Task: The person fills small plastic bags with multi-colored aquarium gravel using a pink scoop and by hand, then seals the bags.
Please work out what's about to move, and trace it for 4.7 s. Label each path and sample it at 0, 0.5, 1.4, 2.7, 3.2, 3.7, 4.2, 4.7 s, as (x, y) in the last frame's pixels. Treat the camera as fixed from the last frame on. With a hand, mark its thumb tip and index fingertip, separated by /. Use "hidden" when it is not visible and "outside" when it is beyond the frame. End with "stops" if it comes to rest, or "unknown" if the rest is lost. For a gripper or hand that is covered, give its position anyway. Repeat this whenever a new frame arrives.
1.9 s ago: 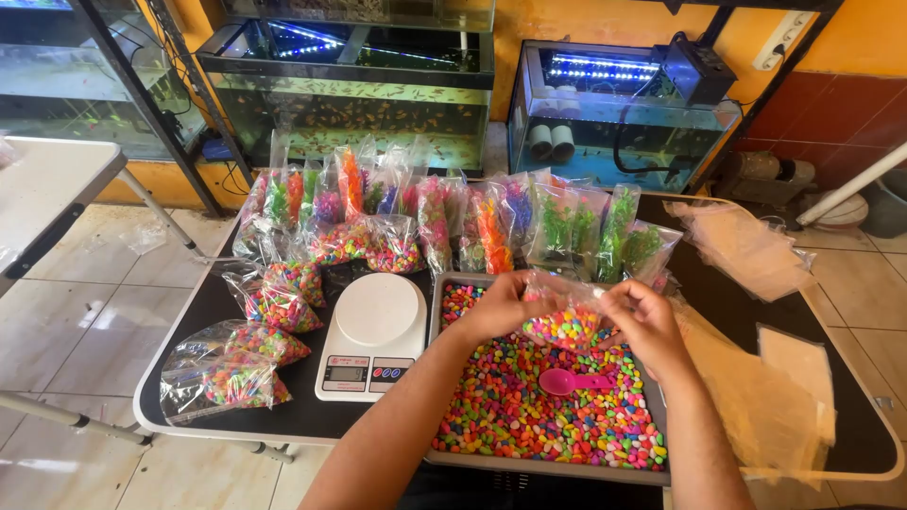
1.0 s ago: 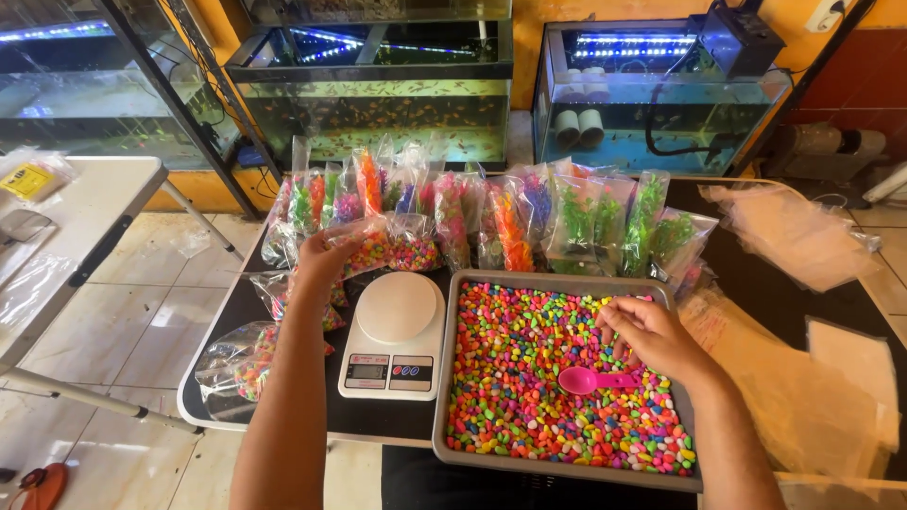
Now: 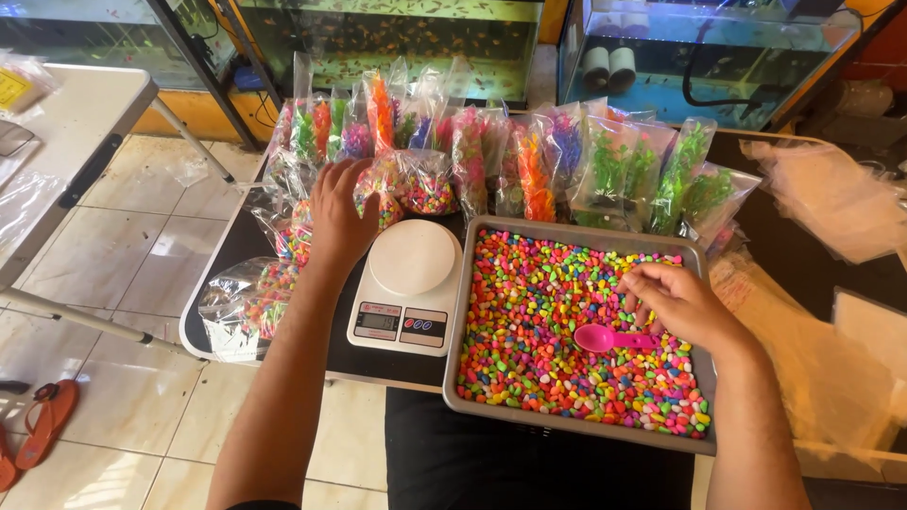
small clear plastic bag: hidden hidden hidden hidden hidden hidden (793, 359) (837, 310)
left hand: (372, 197)/(369, 163) (369, 306)/(345, 275) (441, 298)/(366, 252) (546, 284)/(537, 249) (594, 253)/(580, 220) (591, 258)/(587, 221) (590, 259)/(589, 224) (626, 247)/(632, 225)
right hand: (626, 279)/(618, 295) (628, 280)/(619, 295) (623, 286)/(615, 298) (628, 285)/(620, 295) (624, 292)/(614, 297) (753, 295)/(758, 284) (777, 358)/(780, 357) (890, 292)/(862, 297)

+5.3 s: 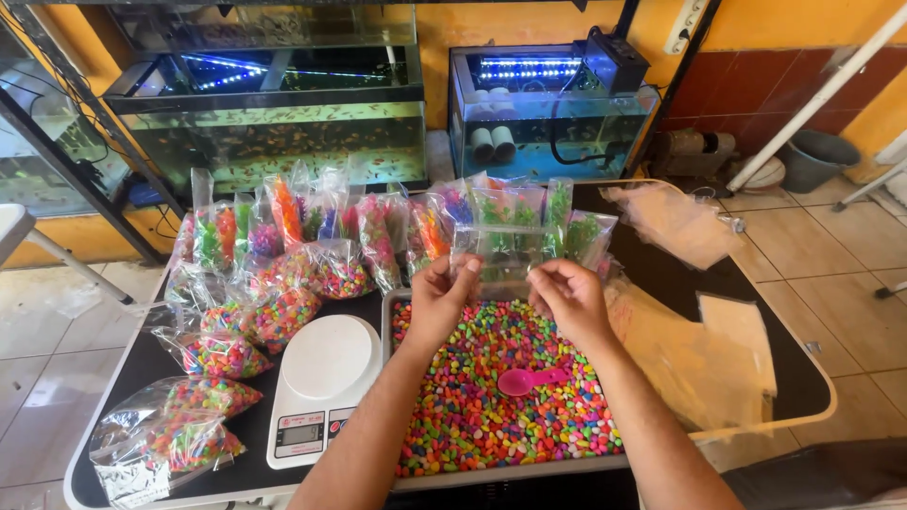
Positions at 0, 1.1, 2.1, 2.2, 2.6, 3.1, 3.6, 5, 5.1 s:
small clear plastic bag: (503, 290) (482, 313) (396, 237) (388, 239) (389, 238) (369, 245) (374, 242) (388, 243) (391, 244)
pink plastic scoop: (527, 380) (527, 380) (513, 368) (510, 319) (485, 327) (450, 296) (433, 344) (487, 382) (508, 380)
left hand: (478, 263)/(482, 262) (514, 286)/(501, 266) (404, 238)/(406, 241) (389, 239)/(392, 242) (383, 238)/(383, 240) (346, 245)/(349, 249) (363, 242)/(366, 241) (385, 240)/(387, 240) (389, 238)/(390, 238)
right hand: (532, 275)/(530, 275) (514, 301)/(510, 296) (526, 378)/(527, 375) (523, 340)/(520, 342) (510, 334)/(504, 348) (479, 308)/(463, 301) (454, 330)/(449, 338) (507, 353)/(490, 368) (529, 351)/(511, 365)

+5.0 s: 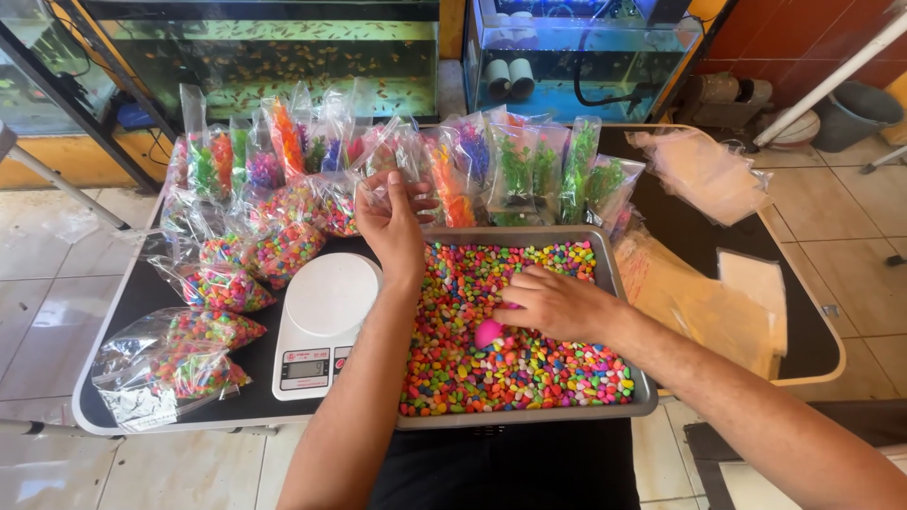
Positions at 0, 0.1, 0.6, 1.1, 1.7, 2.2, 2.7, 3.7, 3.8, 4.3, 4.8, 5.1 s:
small clear plastic bag: (395, 178) (398, 179) (467, 220) (478, 233) (492, 231) (515, 249) (534, 260) (528, 276) (530, 276) (510, 252) (503, 236) (488, 225)
pink plastic scoop: (493, 330) (514, 329) (555, 291) (529, 327) (548, 295) (585, 200) (591, 217) (558, 234) (564, 232) (537, 207) (556, 289) (547, 294)
left hand: (392, 174)/(395, 175) (397, 173)/(398, 173) (448, 185)/(460, 204) (464, 201)/(470, 211) (481, 204)/(483, 210) (518, 228)/(519, 230) (532, 230)/(540, 231) (515, 216)/(534, 221) (517, 215)/(537, 222) (482, 202)/(512, 200) (465, 190)/(495, 186) (455, 185)/(487, 187)
right hand: (516, 302)/(497, 316) (539, 301)/(520, 314) (577, 287)/(554, 292) (541, 335)/(522, 342) (576, 286)/(562, 301) (598, 191)/(605, 225) (609, 211)/(597, 233) (557, 225)/(543, 229) (567, 222)/(555, 228) (568, 196)/(543, 204) (545, 272)/(548, 272) (530, 270)/(523, 267)

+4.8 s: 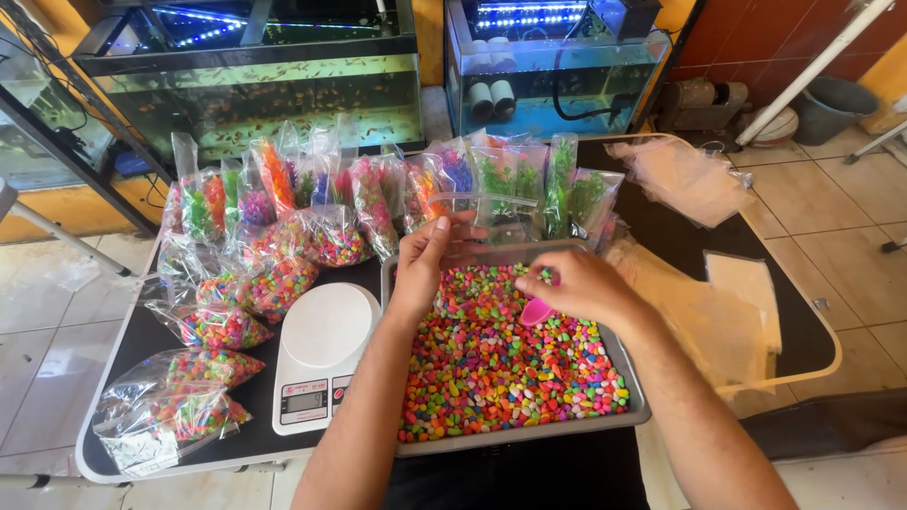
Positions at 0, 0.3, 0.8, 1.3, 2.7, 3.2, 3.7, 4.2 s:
small clear plastic bag: (485, 258) (470, 248) (454, 257) (468, 250) (486, 262) (498, 285) (497, 279) (490, 280)
pink plastic scoop: (539, 306) (530, 311) (530, 306) (529, 299) (511, 277) (524, 221) (519, 229) (491, 234)
left hand: (444, 217)/(474, 211) (435, 213)/(466, 211) (419, 210)/(453, 213) (441, 212)/(457, 220) (463, 222)/(476, 228) (487, 243)/(500, 240) (471, 232)/(493, 229) (469, 229)/(492, 213)
right hand: (529, 289)/(533, 288) (514, 288)/(508, 286) (517, 275)/(515, 286) (541, 298)/(541, 308) (523, 260)/(538, 293) (539, 209)/(551, 236) (530, 213)/(552, 242) (509, 221)/(523, 246)

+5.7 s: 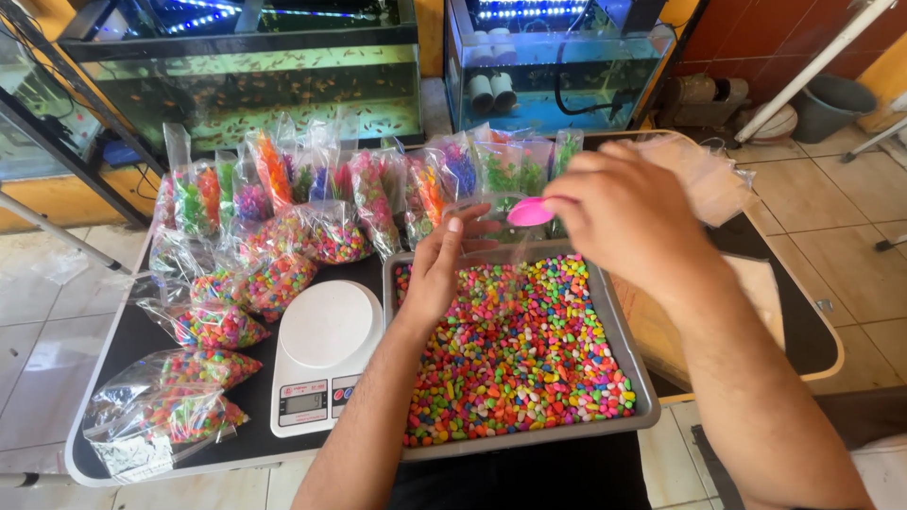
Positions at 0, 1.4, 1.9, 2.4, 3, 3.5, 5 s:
pink plastic scoop: (537, 211) (511, 351) (526, 219) (490, 224) (486, 221) (575, 269) (519, 340)
right hand: (552, 207)/(560, 216) (527, 340)/(519, 358) (547, 204)/(543, 231) (513, 210)/(522, 227) (511, 211)/(508, 226) (596, 276)/(587, 278) (538, 322)/(533, 344)

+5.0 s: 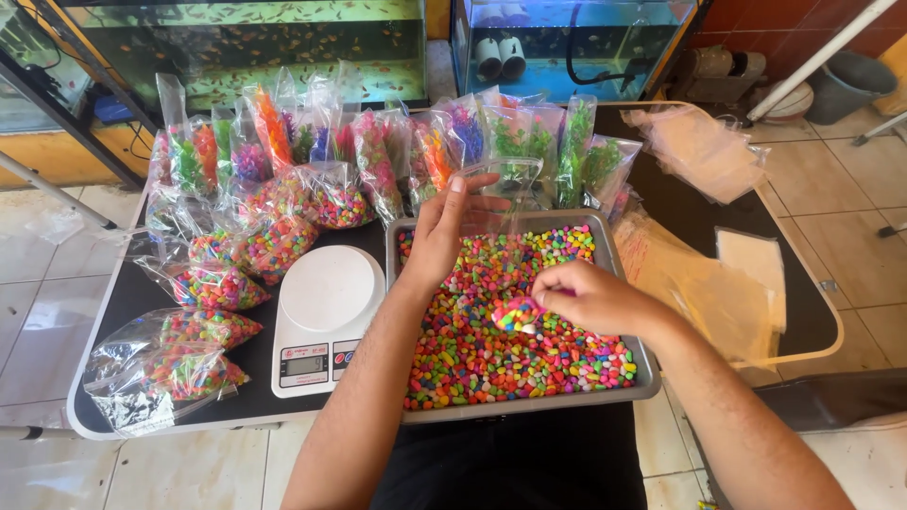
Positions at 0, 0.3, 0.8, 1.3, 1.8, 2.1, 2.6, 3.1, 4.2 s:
pink plastic scoop: (524, 312) (538, 226) (528, 159) (530, 163) (525, 166) (572, 185) (431, 366) (519, 324) (573, 283)
left hand: (457, 178)/(496, 175) (457, 179)/(499, 175) (457, 180)/(497, 175) (453, 179)/(494, 172) (452, 179)/(496, 170) (486, 202)/(495, 173) (476, 192)/(502, 179) (467, 185)/(496, 172) (464, 186)/(490, 173)
right hand: (544, 294)/(537, 316) (561, 209)/(555, 234) (553, 143)/(553, 173) (560, 148)/(554, 164) (548, 163)/(547, 170) (602, 181)/(585, 190) (460, 382)/(453, 383) (538, 332)/(529, 331) (599, 292)/(588, 294)

